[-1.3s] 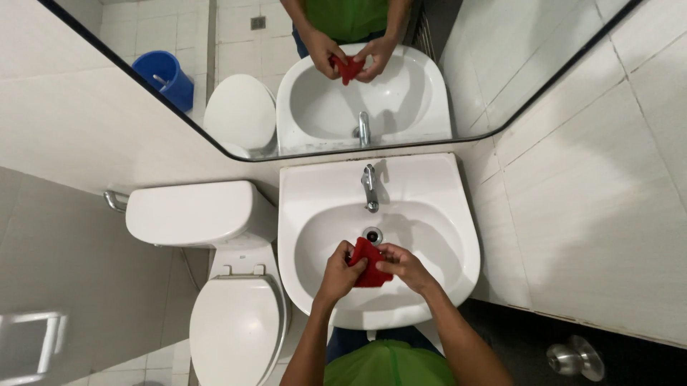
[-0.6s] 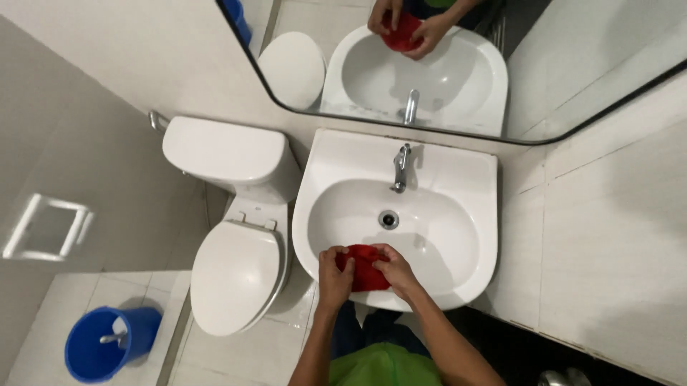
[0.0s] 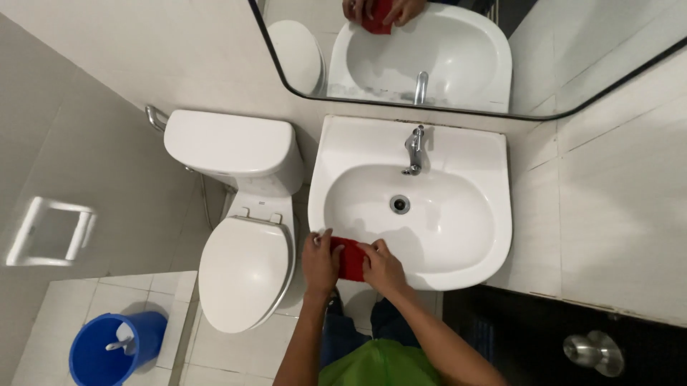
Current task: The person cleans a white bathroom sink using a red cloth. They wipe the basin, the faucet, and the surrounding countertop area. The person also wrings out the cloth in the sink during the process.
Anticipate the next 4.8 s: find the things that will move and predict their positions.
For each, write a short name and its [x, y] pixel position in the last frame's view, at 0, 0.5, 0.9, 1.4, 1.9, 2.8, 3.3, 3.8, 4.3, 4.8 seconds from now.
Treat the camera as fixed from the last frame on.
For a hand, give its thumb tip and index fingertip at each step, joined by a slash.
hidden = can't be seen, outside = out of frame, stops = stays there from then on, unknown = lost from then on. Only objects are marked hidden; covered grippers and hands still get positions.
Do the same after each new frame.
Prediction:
red cloth: [349, 259] [359, 255] [398, 269] [476, 262] [471, 261] [373, 270] [334, 235] [394, 278] [434, 278] [436, 278]
left hand: [342, 245]/[330, 230] [354, 266]/[360, 245] [393, 285]/[397, 260] [458, 281]/[460, 256] [467, 282]/[462, 257] [364, 280]/[371, 260] [317, 246]/[334, 232] [384, 285]/[385, 266] [430, 292]/[424, 270] [426, 288]/[428, 267]
right hand: [366, 259]/[358, 247] [354, 271]/[353, 255] [396, 283]/[389, 274] [466, 275]/[454, 261] [475, 275]/[461, 259] [375, 281]/[374, 264] [328, 253]/[338, 245] [390, 283]/[394, 263] [443, 291]/[431, 269] [439, 291]/[432, 271]

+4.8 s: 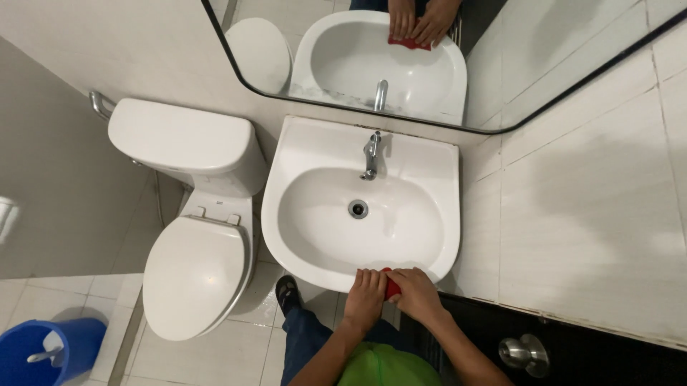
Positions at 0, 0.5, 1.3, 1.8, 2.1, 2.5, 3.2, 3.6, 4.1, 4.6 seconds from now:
red cloth: [390, 285] [372, 288] [316, 277] [296, 264] [295, 261] [313, 273] [377, 286] [368, 285] [334, 279] [281, 245]
left hand: [380, 295]/[382, 274] [362, 295]/[367, 273] [310, 281]/[315, 260] [283, 266]/[302, 250] [288, 264]/[300, 244] [303, 277]/[315, 260] [376, 295]/[369, 268] [356, 292]/[360, 269] [319, 281]/[327, 263] [277, 262]/[282, 237]
right hand: [392, 297]/[385, 278] [375, 303]/[370, 274] [310, 293]/[318, 261] [291, 275]/[303, 264] [293, 272]/[302, 264] [315, 282]/[319, 271] [385, 297]/[371, 273] [376, 298]/[366, 273] [336, 296]/[334, 264] [284, 256]/[285, 245]

